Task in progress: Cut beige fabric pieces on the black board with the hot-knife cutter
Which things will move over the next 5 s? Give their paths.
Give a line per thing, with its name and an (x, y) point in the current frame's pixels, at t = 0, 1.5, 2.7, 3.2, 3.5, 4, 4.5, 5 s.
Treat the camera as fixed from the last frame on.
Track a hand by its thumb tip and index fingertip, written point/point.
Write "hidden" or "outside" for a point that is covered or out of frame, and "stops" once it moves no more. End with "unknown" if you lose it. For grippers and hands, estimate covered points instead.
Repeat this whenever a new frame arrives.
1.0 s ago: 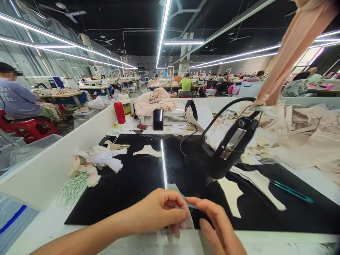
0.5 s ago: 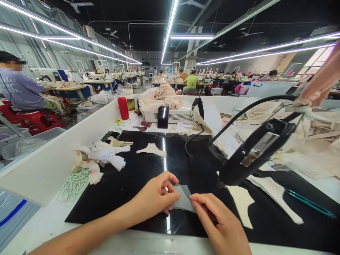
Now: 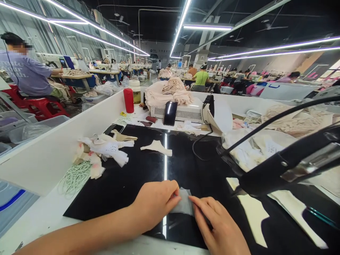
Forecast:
translucent plastic pattern template: (183, 202) (184, 203) hidden hidden hidden (193, 215) stops
black hot-knife cutter: (295, 163) (295, 163) hidden hidden hidden (263, 160) (247, 163) (249, 165)
left hand: (178, 198)/(174, 200) (181, 201)/(179, 206) unknown

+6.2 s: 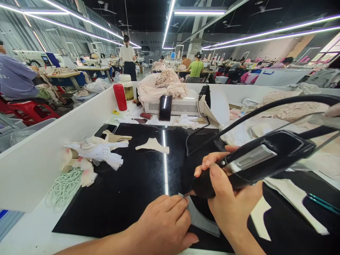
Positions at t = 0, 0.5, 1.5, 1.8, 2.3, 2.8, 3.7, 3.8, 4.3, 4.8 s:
translucent plastic pattern template: (194, 215) (194, 216) (202, 218) (211, 225) (211, 228) (212, 230) (214, 233) (214, 231) (212, 232) (181, 215)
black hot-knife cutter: (251, 163) (244, 161) outside outside outside outside outside outside outside (292, 210)
left hand: (202, 239)/(188, 215) (201, 240)/(189, 214) (205, 233)/(204, 224) (214, 231)/(208, 226) (206, 230)/(207, 231) (205, 228)/(207, 232) (208, 233)/(212, 233) (207, 232)/(212, 232) (209, 242)/(210, 239) (158, 228)/(162, 215)
right hand: (209, 160)/(228, 150) (204, 159)/(221, 149) (284, 216)/(300, 195) (282, 220)/(299, 197) (282, 220)/(299, 198) (283, 216)/(300, 195) (281, 208)/(300, 192) (288, 215)/(307, 195) (285, 218)/(300, 196) (232, 205)/(248, 180)

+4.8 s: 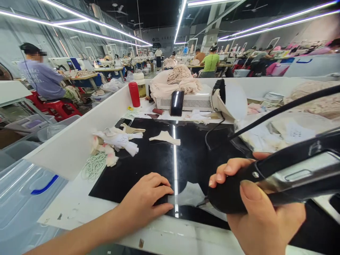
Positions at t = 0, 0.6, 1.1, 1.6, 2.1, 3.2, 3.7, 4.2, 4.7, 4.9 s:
translucent plastic pattern template: (191, 196) (186, 195) (185, 193) (183, 193) (179, 195) (174, 195) (186, 201) (190, 200) (186, 196) (185, 196)
black hot-knife cutter: (290, 175) (244, 164) (244, 166) (240, 165) (222, 157) (213, 158) (250, 153) (261, 157) (243, 153) (240, 153)
left hand: (170, 204)/(173, 194) (174, 206)/(170, 198) (168, 198)/(170, 194) (163, 199)/(169, 199) (163, 201)/(168, 198) (160, 195)/(165, 196) (167, 202)/(170, 206) (178, 212)/(190, 192) (173, 216)/(187, 188) (173, 216)/(186, 187)
right hand: (236, 173)/(254, 157) (206, 166)/(223, 151) (204, 168)/(220, 154) (204, 169)/(220, 154) (189, 161)/(203, 148) (181, 162)/(193, 150) (213, 155)/(227, 143) (215, 161)/(231, 147) (204, 158)/(218, 145) (204, 159)/(217, 145)

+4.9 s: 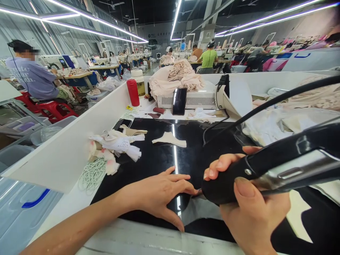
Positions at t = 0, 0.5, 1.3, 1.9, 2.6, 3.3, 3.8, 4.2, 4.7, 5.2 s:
translucent plastic pattern template: (199, 208) (196, 210) (187, 216) (191, 191) (191, 198) (191, 200) (191, 199) (191, 200) (192, 198) (201, 197)
black hot-knife cutter: (284, 166) (287, 183) (276, 192) (291, 182) (306, 162) (303, 177) (323, 193) (319, 198) (322, 198) outside
left hand: (186, 233)/(199, 197) (187, 235)/(200, 195) (187, 243)/(203, 195) (169, 175)/(177, 178) (198, 224)/(202, 191) (199, 235)/(205, 193) (197, 231)/(207, 192) (200, 232)/(207, 195) (199, 233)/(203, 193) (201, 216)/(205, 219)
right hand: (231, 172)/(243, 153) (233, 185)/(245, 160) (227, 193)/(232, 169) (252, 179)/(258, 160) (241, 167)/(258, 150) (242, 178)/(257, 159) (261, 193)/(267, 166) (258, 200)/(266, 172) (256, 198)/(265, 172) (286, 171)/(311, 155)

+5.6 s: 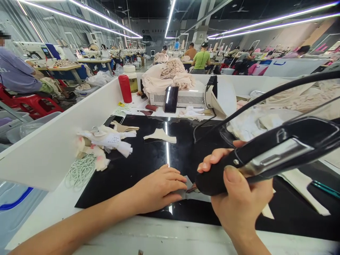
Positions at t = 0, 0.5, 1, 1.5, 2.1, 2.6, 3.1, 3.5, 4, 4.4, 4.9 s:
translucent plastic pattern template: (186, 188) (188, 187) (189, 185) (188, 185) (184, 189) (190, 192) (192, 191) (193, 191) (194, 191) (193, 190) (191, 188)
black hot-knife cutter: (268, 157) (272, 162) (277, 155) (278, 163) (267, 170) (316, 166) (332, 168) hidden outside hidden outside
left hand: (182, 200)/(190, 192) (181, 201)/(189, 190) (178, 202)/(189, 195) (177, 207)/(190, 196) (177, 209)/(191, 196) (186, 216)/(192, 199) (187, 219)/(196, 199) (186, 217)/(196, 200) (185, 216)/(197, 202) unknown
right hand: (222, 163)/(236, 146) (226, 170)/(239, 151) (231, 159)/(246, 146) (225, 167)/(237, 151) (214, 172)/(226, 155) (250, 164)/(265, 149) (245, 166)/(261, 154) (268, 168)/(285, 155) (255, 166)/(273, 154) (270, 168)/(290, 156) (257, 164)/(279, 158)

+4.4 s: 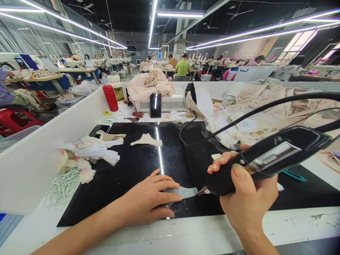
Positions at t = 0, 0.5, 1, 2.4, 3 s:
translucent plastic pattern template: (180, 191) (178, 190) (168, 186) (151, 153) (148, 141)
black hot-knife cutter: (268, 159) (266, 155) (273, 136) (240, 142) (240, 142)
right hand: (229, 160)/(243, 149) (222, 159)/(236, 152) (229, 156)/(244, 134) (157, 150)/(156, 154) (151, 140)/(150, 142)

